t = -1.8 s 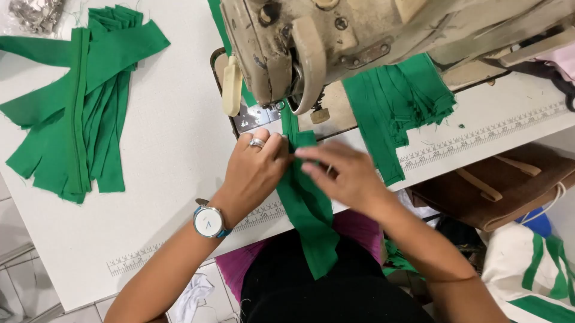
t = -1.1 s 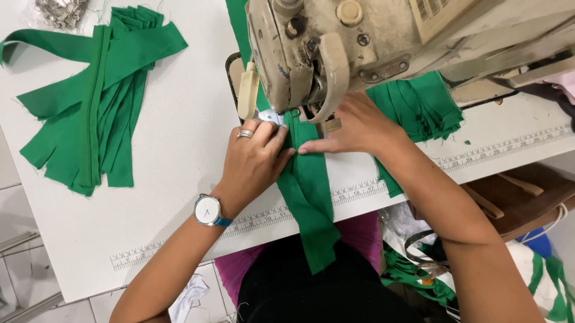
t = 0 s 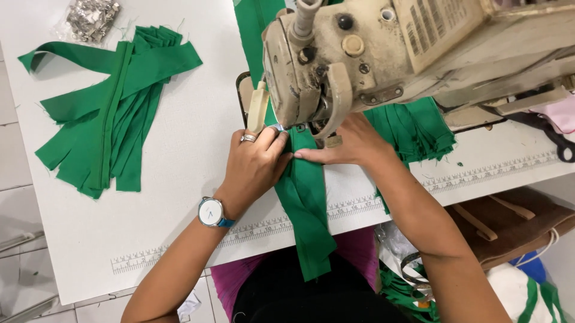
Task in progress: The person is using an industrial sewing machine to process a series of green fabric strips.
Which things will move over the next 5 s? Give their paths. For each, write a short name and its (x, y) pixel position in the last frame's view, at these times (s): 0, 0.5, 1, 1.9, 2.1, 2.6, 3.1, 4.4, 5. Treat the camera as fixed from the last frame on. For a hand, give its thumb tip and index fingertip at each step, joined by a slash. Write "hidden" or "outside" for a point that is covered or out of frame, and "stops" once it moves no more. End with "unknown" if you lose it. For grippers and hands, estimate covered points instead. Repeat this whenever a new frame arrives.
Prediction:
beige sewing machine reverse lever: (535, 99) (535, 99) (535, 99) (535, 99) (535, 99) (535, 99) (535, 99) (524, 107) (531, 104)
right hand: (298, 156)/(306, 109) (303, 166)/(304, 118) (288, 162)/(298, 109) (284, 155)/(304, 117) (284, 152)/(307, 120) (287, 153)/(307, 120) (291, 155)/(307, 118) (479, 113)/(479, 109) (417, 155)/(415, 156)

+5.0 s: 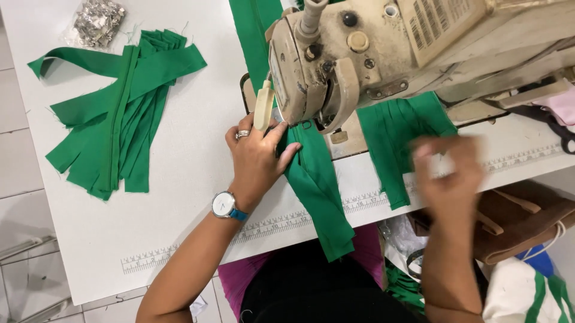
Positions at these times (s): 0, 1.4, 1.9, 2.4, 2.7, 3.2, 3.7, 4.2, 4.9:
green zipper with sewn-on fabric strip: (320, 174) (325, 172) (323, 162) (316, 146) (315, 140) (319, 143) (318, 146) (314, 135) (310, 133)
green fabric strip: (309, 193) (303, 183) (301, 173) (294, 160) (291, 159) (304, 167) (300, 160) (289, 141) (291, 136)
left hand: (299, 145)/(286, 122) (304, 169)/(304, 165) (302, 157)/(304, 152) (294, 139)/(297, 136) (292, 137)/(297, 133) (303, 157)/(304, 150) (304, 169)/(303, 165) (297, 161)/(297, 154) (293, 150)/(287, 148)
right hand: (423, 146)/(420, 147) (314, 205)/(316, 196) (314, 194)/(318, 189) (312, 180)/(311, 168) (302, 180)/(315, 163) (319, 184)/(315, 186) (316, 210)/(321, 198) (310, 196)/(310, 180) (299, 171)/(303, 157)

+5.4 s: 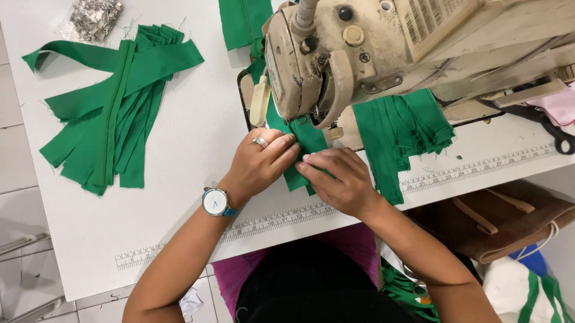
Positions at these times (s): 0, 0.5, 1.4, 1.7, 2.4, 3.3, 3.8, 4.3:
left hand: (293, 150)/(301, 145) (302, 164)/(302, 159) (295, 145)/(296, 143) (292, 146)/(287, 149) (297, 153)/(297, 151) (290, 169)/(289, 151) (286, 164)/(287, 146) (284, 171)/(287, 151)
right hand: (308, 168)/(298, 165) (310, 194)/(309, 182) (306, 167)/(305, 160) (298, 161)/(299, 153) (300, 164)/(299, 160) (307, 163)/(302, 155) (306, 165)/(298, 156) (306, 165)/(296, 157)

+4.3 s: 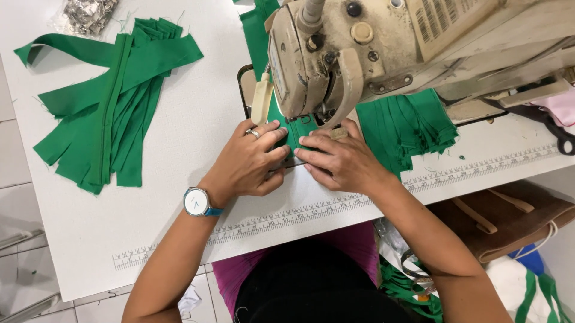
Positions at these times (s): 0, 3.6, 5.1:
green zipper with sewn-on fabric strip: (303, 124) (259, 60) (259, 60)
green fabric strip: (279, 119) (250, 61) (250, 61)
green zipper with sewn-on fabric strip: hidden (81, 249) (314, 201)
left hand: (285, 170)/(288, 150) (93, 267)/(66, 261) (322, 221)/(327, 203)
right hand: (308, 164)/(297, 155) (315, 164)/(309, 152) (319, 173)/(311, 159)

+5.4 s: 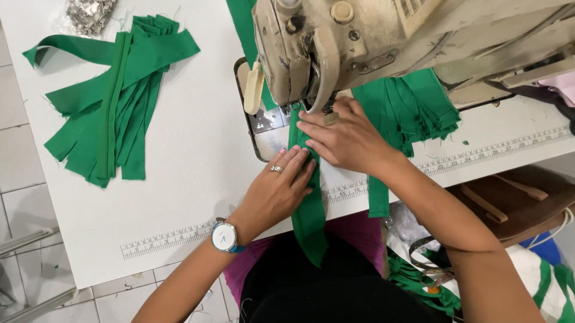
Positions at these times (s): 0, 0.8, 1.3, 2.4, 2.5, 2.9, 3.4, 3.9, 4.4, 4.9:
green zipper with sewn-on fabric strip: (307, 184) (296, 189) (305, 173) stops
green fabric strip: hidden (414, 105) (355, 219) (317, 219) (319, 218) (312, 213) (305, 209) (282, 206) (301, 194) (301, 192)
left hand: (315, 188)/(318, 162) (303, 174)/(307, 164) (365, 227)/(360, 181) (299, 211)/(281, 187) (292, 210)/(291, 204) (280, 203)/(285, 193) (280, 204)/(287, 191) (251, 181)/(259, 174) (284, 148)/(285, 138) (292, 130)/(292, 133)
right hand: (309, 140)/(300, 124) (413, 95)/(419, 82) (346, 230)/(342, 207) (326, 199)/(318, 201) (327, 199)/(319, 200) (329, 198)/(319, 198) (314, 204)/(310, 191) (281, 199)/(274, 194) (301, 188)/(298, 185) (297, 190)/(292, 177)

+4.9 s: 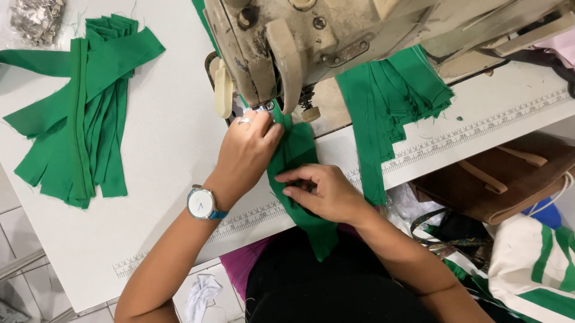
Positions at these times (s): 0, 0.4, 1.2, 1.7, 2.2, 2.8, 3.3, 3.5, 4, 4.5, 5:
green zipper with sewn-on fabric strip: (301, 161) (308, 171) (305, 165) (303, 162) (307, 158) (310, 155) (310, 152) stops
green fabric strip: (289, 193) (293, 197) (290, 189) (289, 186) (294, 181) (297, 178) (296, 178) (297, 177) (285, 189) (281, 172) (283, 170)
left hand: (273, 127)/(274, 130) (282, 150)/(276, 135) (269, 132)/(263, 115) (267, 128)/(256, 113) (270, 127)/(256, 110) (271, 126)/(259, 109) (272, 129)/(256, 106) (272, 127)/(255, 107) (272, 147)/(279, 131) (280, 147)/(284, 139) (281, 142)/(282, 137)
right hand: (285, 192)/(278, 178) (296, 155)/(284, 124) (279, 144)/(278, 91) (275, 132)/(297, 97) (292, 133)/(322, 113) (464, 53)/(467, 56) (454, 65)/(452, 66) (379, 119)/(382, 129) (296, 187)/(295, 193) (289, 192)/(295, 177) (293, 192)/(295, 174)

